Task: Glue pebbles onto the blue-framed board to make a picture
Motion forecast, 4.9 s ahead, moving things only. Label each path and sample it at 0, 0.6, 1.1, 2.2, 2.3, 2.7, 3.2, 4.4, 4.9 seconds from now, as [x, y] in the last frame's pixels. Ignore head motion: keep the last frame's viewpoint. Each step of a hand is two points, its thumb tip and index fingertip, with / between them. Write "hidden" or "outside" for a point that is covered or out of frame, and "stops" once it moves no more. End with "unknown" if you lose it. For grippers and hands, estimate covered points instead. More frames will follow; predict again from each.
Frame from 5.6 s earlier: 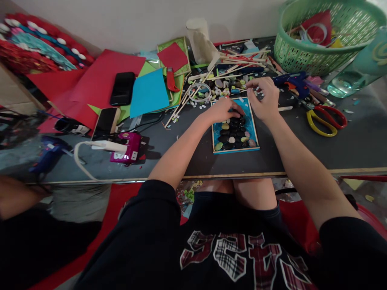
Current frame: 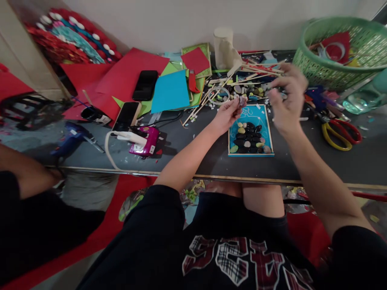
left hand: [238, 96]/[246, 101] [242, 98]/[245, 107] [245, 99]/[245, 108] [247, 98]/[246, 104] [248, 99]/[247, 104] [249, 102]/[248, 104] stops
right hand: [258, 95]/[256, 92] [244, 103]/[247, 104] [244, 103]/[245, 106] [245, 112]/[252, 97] [245, 112]/[254, 93] [246, 113]/[256, 93] [245, 113]/[252, 96] [244, 111]/[252, 98] [251, 110]/[254, 96]

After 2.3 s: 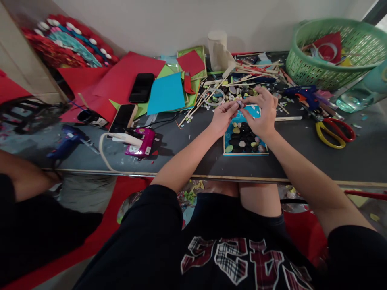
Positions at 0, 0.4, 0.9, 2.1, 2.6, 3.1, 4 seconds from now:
right hand: [239, 111]/[248, 92] [240, 112]/[249, 93] [239, 112]/[246, 96] [238, 111]/[246, 97] [244, 110]/[247, 96] [244, 110]/[244, 97] [280, 93]/[278, 87]

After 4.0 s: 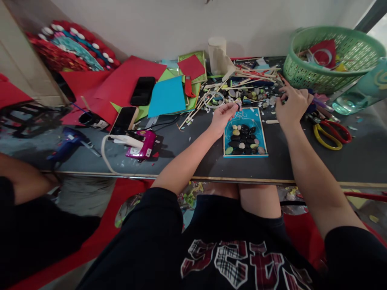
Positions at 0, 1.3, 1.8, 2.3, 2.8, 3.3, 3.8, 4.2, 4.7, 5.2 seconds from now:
small dark pebble: [238, 106] [242, 114] [241, 115] [247, 124] [252, 125] stops
thin white tape roll: [215, 101] [215, 101] [215, 101] [215, 101] [215, 101] [216, 99] [217, 100] [230, 101] [228, 96] [223, 103]
left hand: [238, 105]/[238, 108] [240, 114]/[243, 116] [240, 114]/[243, 116] [238, 123]/[247, 128] [240, 119]/[247, 120] [209, 103]/[218, 101] [215, 108]/[218, 103] [228, 109]/[226, 107] [228, 110]/[228, 107] [228, 107]/[224, 107]
right hand: [278, 97]/[276, 91] [249, 123]/[251, 123] [251, 125]/[252, 122] [246, 124]/[251, 123] [267, 96]/[261, 95] [261, 104]/[255, 101] [253, 108]/[249, 108] [248, 109]/[243, 103] [254, 104]/[249, 105] [262, 104]/[256, 105]

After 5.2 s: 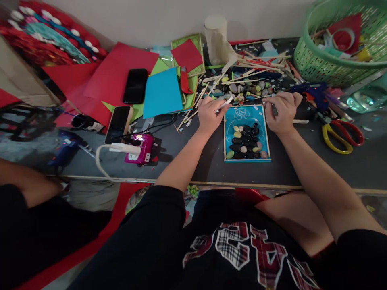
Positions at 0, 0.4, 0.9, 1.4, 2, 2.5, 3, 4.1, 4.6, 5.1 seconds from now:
thin white tape roll: [224, 103] [219, 92] [234, 101] [242, 106] [253, 105] [247, 114] [235, 105] [204, 99] [197, 98] [197, 98]
left hand: [229, 106]/[225, 104] [222, 109]/[224, 105] [224, 111]/[230, 107] [234, 112]/[237, 97] [243, 118]/[244, 110] [242, 124]/[241, 120] [239, 128]/[239, 120] [225, 103]/[224, 93] [226, 103]/[227, 97] [228, 104]/[228, 102]
right hand: [267, 102]/[261, 102] [264, 105]/[258, 101] [243, 113]/[243, 104] [241, 118]/[236, 112] [247, 112]/[243, 109] [246, 122]/[244, 127] [254, 109]/[252, 112] unknown

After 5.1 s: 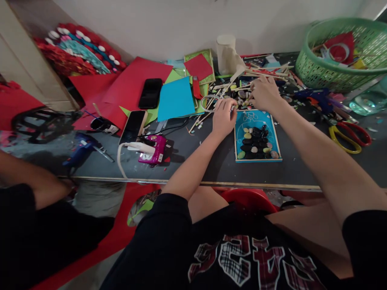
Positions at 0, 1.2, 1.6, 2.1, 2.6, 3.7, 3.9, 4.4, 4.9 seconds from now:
flat grey-beige pebble: hidden [249, 89] [244, 91] [258, 119] [250, 122] [246, 119] [245, 117] [248, 123] [241, 115]
left hand: [238, 108]/[237, 106] [230, 103]/[228, 101] [231, 101]/[229, 101] [240, 112]/[244, 106] [243, 116]/[245, 108] [239, 122]/[248, 116] [240, 118]/[248, 111] [242, 127]/[252, 125] [242, 109]/[240, 117]
right hand: [241, 96]/[252, 101] [241, 95]/[248, 91] [242, 91]/[247, 92] [256, 120]/[259, 121] [251, 124]/[246, 123] [252, 115]/[251, 117] [254, 112]/[252, 116] [258, 109]/[255, 113] [253, 112]/[251, 115]

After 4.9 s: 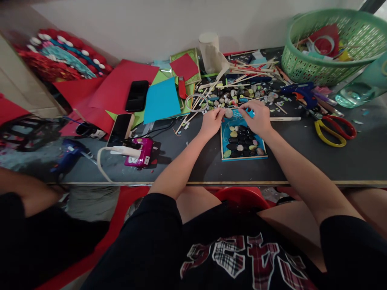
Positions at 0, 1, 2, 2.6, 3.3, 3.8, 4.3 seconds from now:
flat grey-beige pebble: [229, 114] [232, 110] [231, 111] [233, 110] [237, 108] [235, 110] [235, 113]
left hand: [228, 108]/[228, 115] [232, 112]/[232, 112] [229, 110]/[230, 108] [229, 109]/[232, 107] [227, 108]/[229, 103] [232, 115]/[232, 108] [232, 117]/[230, 113]
right hand: [239, 109]/[238, 112] [235, 111]/[235, 101] [244, 103]/[248, 90] [236, 111]/[242, 85] [237, 114]/[239, 85] [236, 116]/[236, 88] [233, 120]/[234, 90]

